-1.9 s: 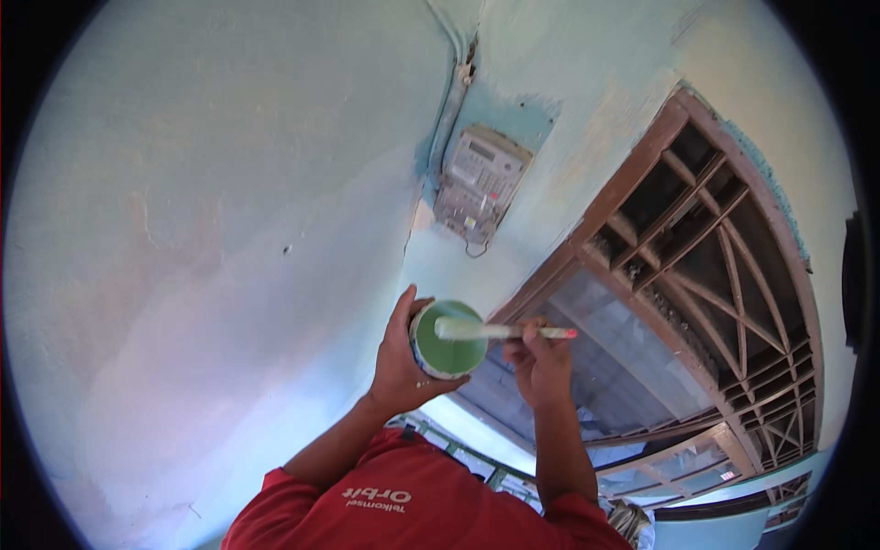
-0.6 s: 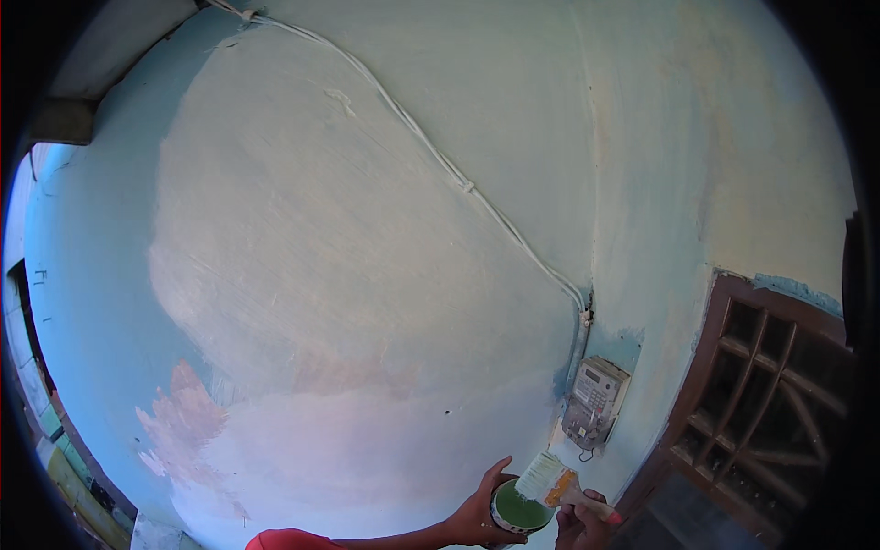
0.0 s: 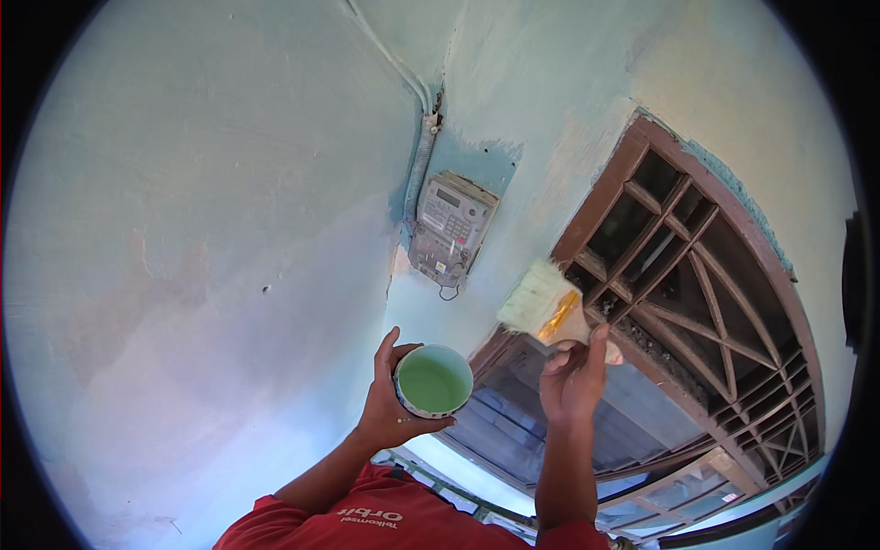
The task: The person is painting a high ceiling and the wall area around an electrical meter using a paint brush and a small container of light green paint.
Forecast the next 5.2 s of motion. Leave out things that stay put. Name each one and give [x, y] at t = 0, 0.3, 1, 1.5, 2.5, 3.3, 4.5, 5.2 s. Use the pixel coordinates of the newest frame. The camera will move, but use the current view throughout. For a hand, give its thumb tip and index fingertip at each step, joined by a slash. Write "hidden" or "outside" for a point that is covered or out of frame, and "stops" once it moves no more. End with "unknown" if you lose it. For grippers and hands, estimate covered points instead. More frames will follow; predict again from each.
paint brush with red-tipped handle: [558, 316] [596, 231] [474, 146] [482, 150] [512, 192] [484, 159] [542, 172] [499, 174]
right hand: [603, 327]/[583, 323] [648, 245]/[631, 238] [490, 164]/[475, 145] [502, 172]/[482, 153] [525, 202]/[505, 187] [511, 181]/[488, 165] [558, 190]/[543, 175] [523, 196]/[499, 178]

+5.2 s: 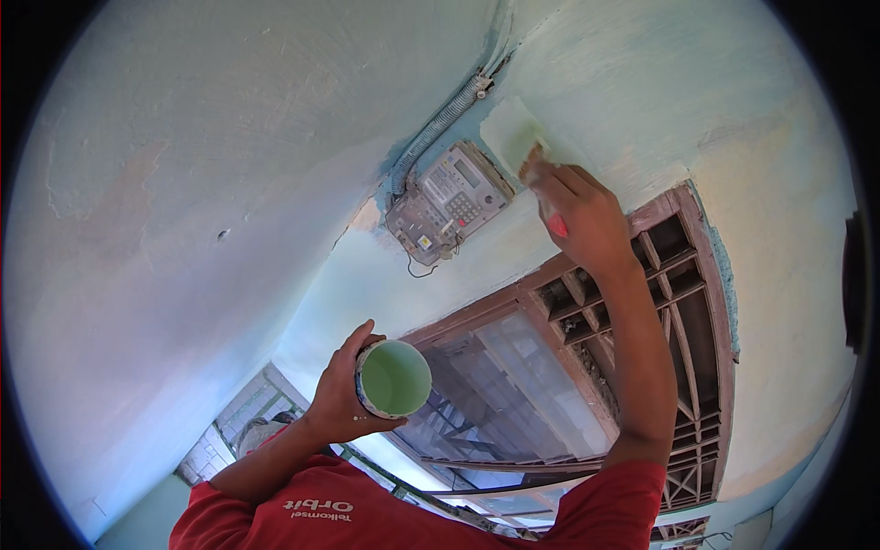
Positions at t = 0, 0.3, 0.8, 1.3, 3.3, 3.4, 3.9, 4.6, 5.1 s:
paint brush with red-tipped handle: [538, 173] [547, 181] [546, 192] [572, 193] [527, 250] [569, 224] [640, 177] [633, 129] [589, 150]
right hand: [552, 205]/[538, 178] [563, 217]/[555, 197] [560, 230]/[554, 212] [577, 230]/[574, 205] [525, 266]/[528, 247] [572, 230]/[573, 211] [628, 202]/[631, 183] [627, 142]/[633, 122] [588, 171]/[577, 151]

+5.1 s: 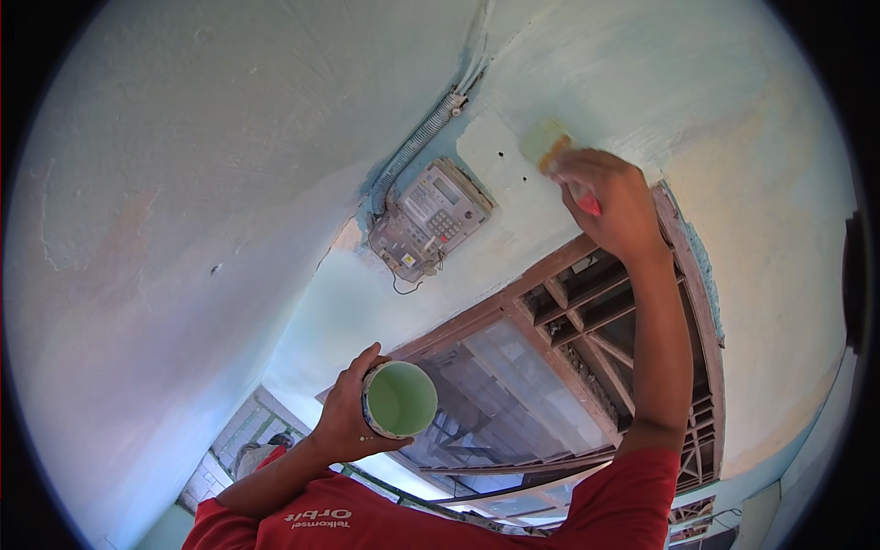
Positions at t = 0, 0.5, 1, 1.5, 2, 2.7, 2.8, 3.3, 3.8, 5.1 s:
paint brush with red-tipped handle: [564, 162] [561, 162] [533, 161] [506, 177] [510, 163] [576, 109] [631, 87] [490, 157] [632, 104] [548, 113]
right hand: [563, 182]/[552, 164] [566, 189]/[553, 168] [541, 188]/[529, 167] [516, 209]/[505, 190] [522, 200]/[511, 179] [575, 97]/[587, 99] [623, 78]/[631, 83] [491, 172]/[495, 169] [629, 125]/[626, 114] [550, 110]/[556, 104]

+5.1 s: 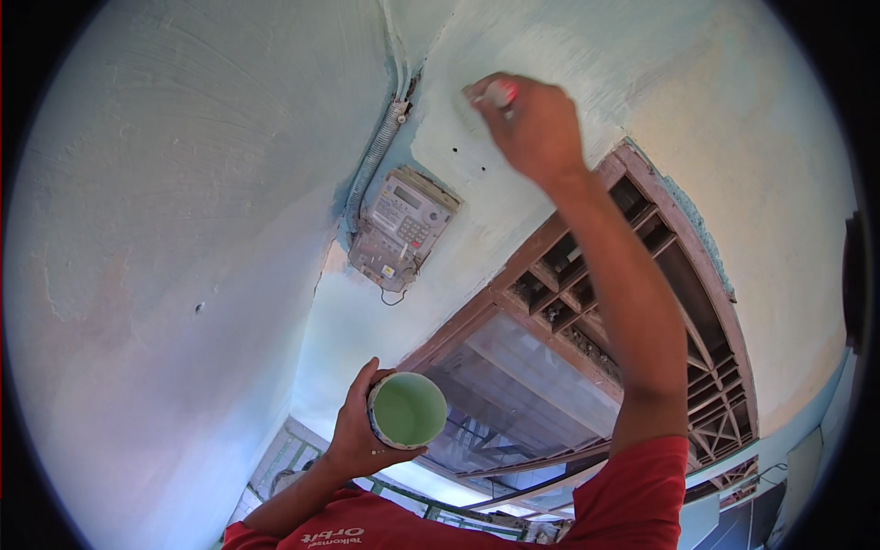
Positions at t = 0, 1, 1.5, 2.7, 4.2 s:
paint brush with red-tipped handle: [487, 98] [627, 70] [495, 227] [494, 73] [503, 41]
right hand: [487, 94]/[492, 87] [612, 86]/[610, 71] [498, 236]/[497, 221] [481, 73]/[493, 73] [488, 39]/[495, 39]

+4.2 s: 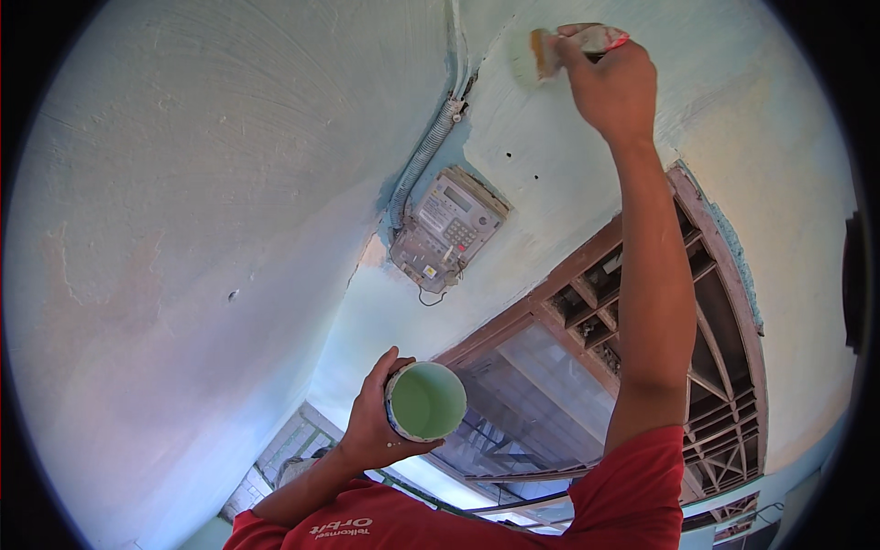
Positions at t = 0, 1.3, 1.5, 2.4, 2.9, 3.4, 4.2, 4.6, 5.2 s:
small round container of green paint: [425, 401] [423, 408] [423, 407] [427, 414] [425, 414] [431, 419] [445, 419] [452, 422] [456, 428]
paint brush with red-tipped handle: [564, 49] outside [562, 19] [539, 135] [742, 63] [584, 185] [674, 139] [793, 86] [609, 172]
left hand: [440, 444]/[395, 349] [439, 449]/[392, 354] [437, 449]/[388, 350] [441, 457]/[395, 358] [442, 455]/[395, 359] [443, 461]/[403, 361] [455, 461]/[421, 362] [461, 463]/[426, 365] [461, 471]/[433, 370]
right hand: [550, 46]/[556, 46] outside [569, 37]/[561, 26] [553, 153]/[538, 134] [731, 60]/[733, 61] [589, 191]/[586, 176] [682, 148]/[679, 130] [788, 79]/[790, 78] [621, 180]/[615, 162]

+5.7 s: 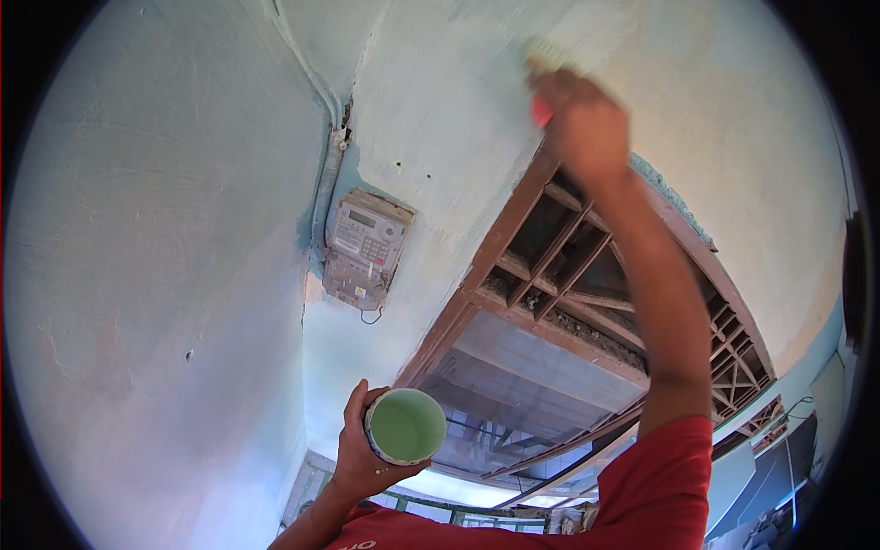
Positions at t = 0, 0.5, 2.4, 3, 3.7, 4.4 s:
paint brush with red-tipped handle: [543, 78] [513, 135] [563, 120] [398, 161] [504, 39] [394, 143]
left hand: [429, 464]/[363, 380] [419, 469]/[345, 389] [423, 475]/[350, 390] [433, 469]/[363, 384] [420, 456]/[350, 378] unknown
right hand: [548, 102]/[538, 87] [511, 143]/[505, 131] [548, 128]/[544, 110] [388, 161]/[396, 155] [495, 24]/[497, 24] [394, 157]/[399, 146]

